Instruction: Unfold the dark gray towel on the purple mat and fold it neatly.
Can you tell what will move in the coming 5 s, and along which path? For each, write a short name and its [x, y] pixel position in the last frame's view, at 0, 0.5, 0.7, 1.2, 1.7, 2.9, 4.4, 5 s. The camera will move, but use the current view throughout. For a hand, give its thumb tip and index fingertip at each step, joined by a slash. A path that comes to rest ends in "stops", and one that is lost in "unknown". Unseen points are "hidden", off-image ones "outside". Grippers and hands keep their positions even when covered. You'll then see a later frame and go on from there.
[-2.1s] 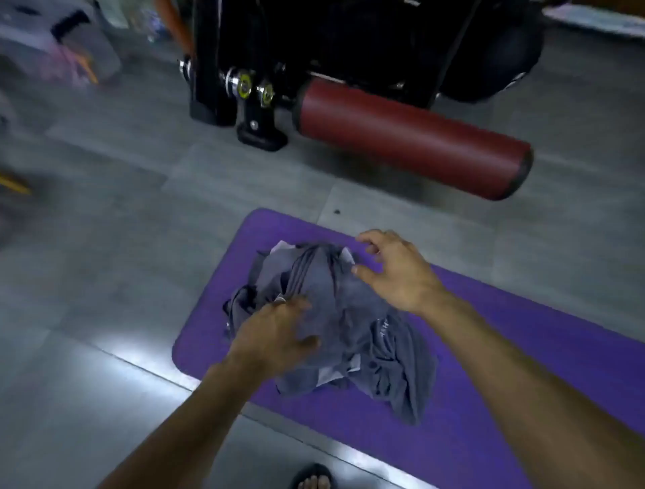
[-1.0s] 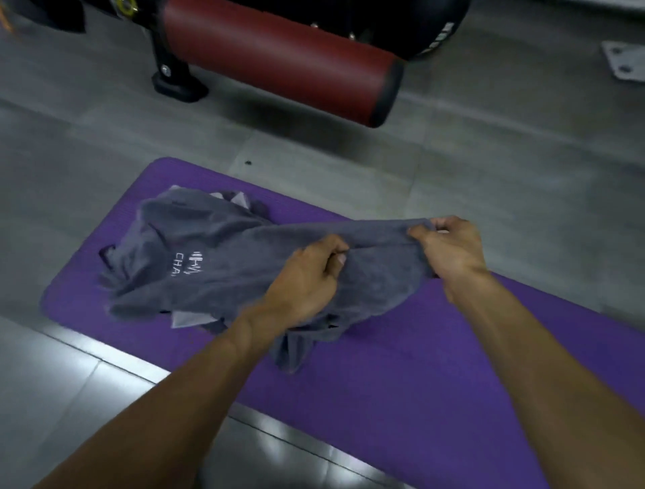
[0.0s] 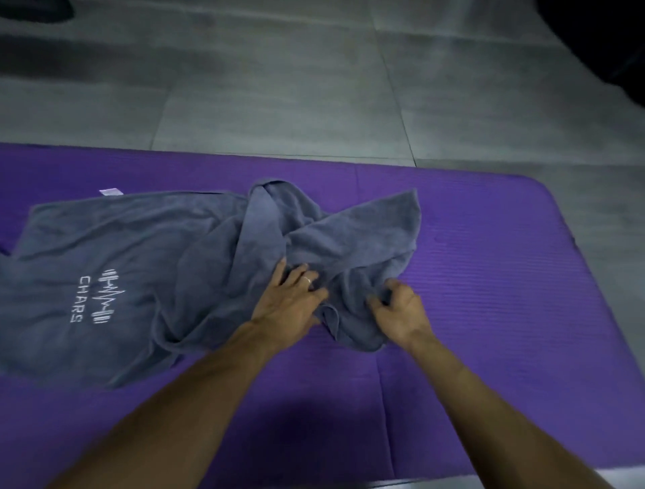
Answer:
dark gray towel with white logo: [217, 277] [297, 249] [326, 254] [320, 253] [341, 235] [286, 294] [279, 247] [216, 259]
left hand: [320, 313]/[324, 287] [483, 252]/[467, 262] [500, 251]/[476, 240] [444, 248]/[458, 254] [465, 207]/[461, 183] [360, 339]/[355, 287] [140, 268]/[125, 225] [55, 319]/[29, 314]
right hand: [366, 297]/[377, 295] [621, 326]/[637, 346] [630, 291]/outside [492, 269]/[482, 285] [519, 214]/[526, 209] [477, 305]/[499, 282] [230, 182]/[234, 198] [178, 171]/[188, 171]

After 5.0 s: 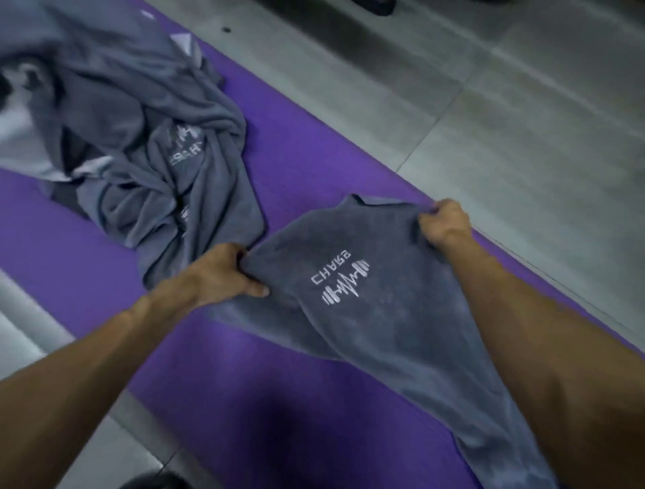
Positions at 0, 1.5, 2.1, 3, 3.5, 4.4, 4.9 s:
dark gray towel with white logo: [413, 333] [397, 361] [433, 392] [463, 372] [502, 399] [486, 391] [493, 397]
left hand: [268, 294]/[256, 276] [431, 258]/[435, 250] [584, 383]/[591, 361] outside outside outside outside
right hand: [419, 216]/[424, 219] [473, 311]/[488, 314] outside outside outside outside outside

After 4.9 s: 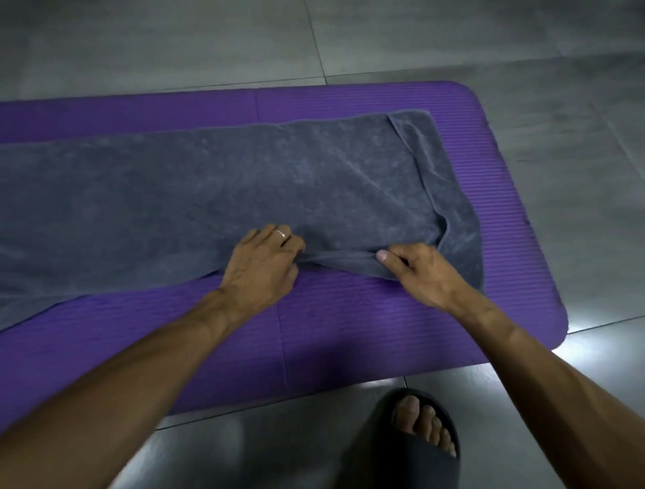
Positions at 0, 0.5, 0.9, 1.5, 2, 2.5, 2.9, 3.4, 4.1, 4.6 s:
dark gray towel with white logo: [222, 202] [229, 206] [237, 212] [260, 201] [253, 208] [227, 208] [235, 266] stops
left hand: [286, 266]/[292, 255] [145, 313]/[166, 283] [103, 328]/[102, 294] outside/[9, 305] outside outside outside outside outside outside
right hand: [379, 253]/[401, 276] [304, 321]/[318, 289] [231, 322]/[249, 291] [116, 305]/[110, 311] [69, 329]/[69, 326] outside outside outside outside outside

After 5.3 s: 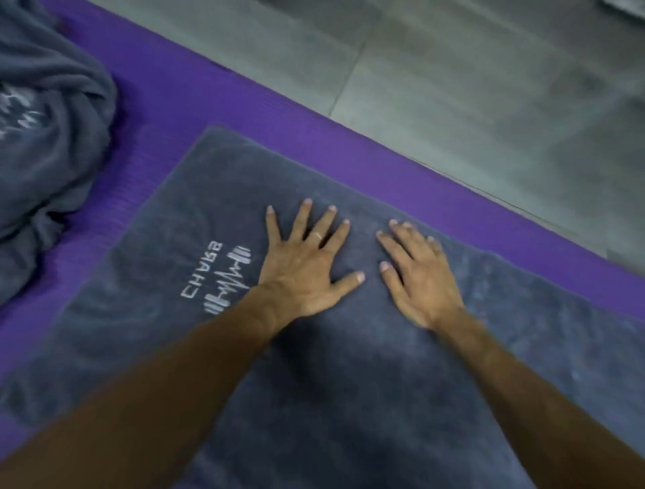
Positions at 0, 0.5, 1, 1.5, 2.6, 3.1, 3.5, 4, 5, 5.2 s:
dark gray towel with white logo: [353, 353] [353, 353] [353, 353] [353, 353] [491, 409] [559, 424] [618, 459] [602, 459] [346, 380] [324, 350]
left hand: [361, 270]/[345, 216] [366, 283]/[345, 213] [497, 388]/[498, 328] outside/[593, 428] outside outside outside outside [434, 260]/[443, 241] [343, 214]/[353, 198]
right hand: [384, 259]/[385, 233] [486, 265]/[498, 238] [583, 332]/[593, 302] [638, 444]/[622, 402] outside outside outside outside [491, 467]/outside [349, 392]/[346, 365]

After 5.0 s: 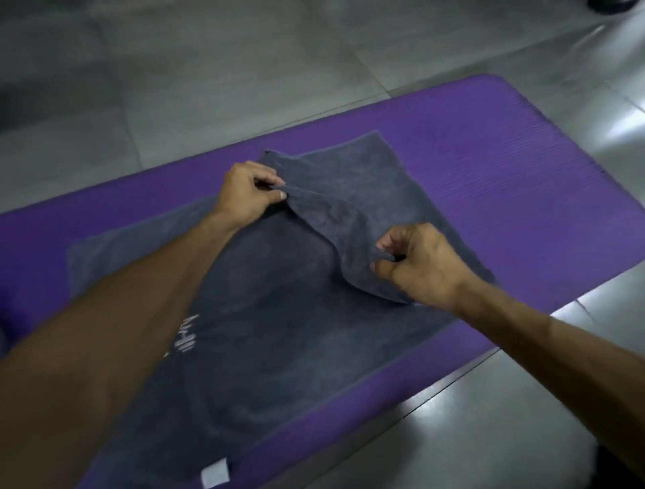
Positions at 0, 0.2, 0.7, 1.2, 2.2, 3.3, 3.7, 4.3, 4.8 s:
dark gray towel with white logo: [292, 302] [273, 301] [267, 294] [269, 289] [245, 294] [234, 302] stops
left hand: [282, 195]/[277, 180] [205, 221]/[202, 206] [82, 256]/[94, 249] [94, 310]/[82, 279] [171, 461]/[186, 441] [323, 345]/[301, 299] [290, 239]/[269, 209] [288, 229]/[269, 198] [398, 273]/[358, 273]
right hand: [373, 264]/[382, 263] [278, 302]/[268, 292] [121, 399]/[113, 387] [88, 448]/[92, 433] [277, 407]/[277, 407] [379, 318]/[392, 275] [346, 234]/[355, 202] [315, 199]/[298, 179] [355, 217]/[325, 186]

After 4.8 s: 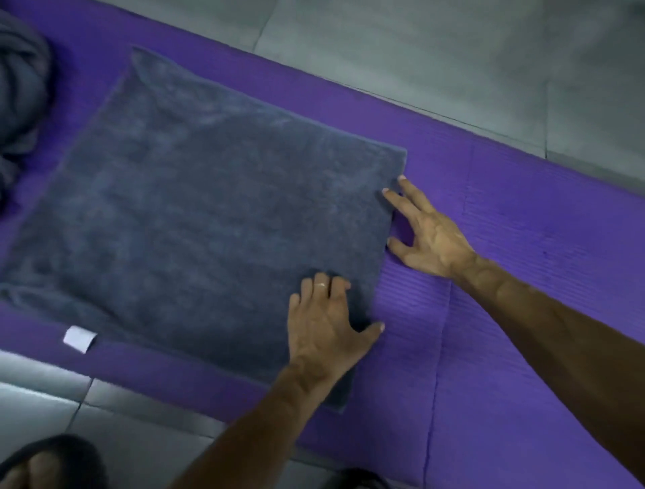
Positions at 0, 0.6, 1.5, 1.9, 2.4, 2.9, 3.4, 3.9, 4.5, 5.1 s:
dark gray towel with white logo: [222, 222] [220, 225] [206, 221] [194, 218] [199, 207] [199, 207] [199, 207] [201, 199] [244, 225] [238, 229]
left hand: [378, 327]/[344, 292] [314, 286]/[309, 314] [113, 210]/[109, 223] [113, 221]/[104, 199] [175, 234]/[156, 197] [252, 242]/[194, 200] [265, 283]/[245, 251] [218, 248]/[223, 250] [174, 251]/[166, 254] [143, 243]/[131, 241]
right hand: [390, 241]/[386, 188] [388, 194]/[391, 193] [188, 98]/[196, 86] [176, 107]/[171, 69] [205, 116]/[202, 85] [281, 129]/[288, 102] [300, 157]/[298, 132] [315, 179]/[291, 162] [310, 157]/[315, 153] [274, 145]/[278, 140]

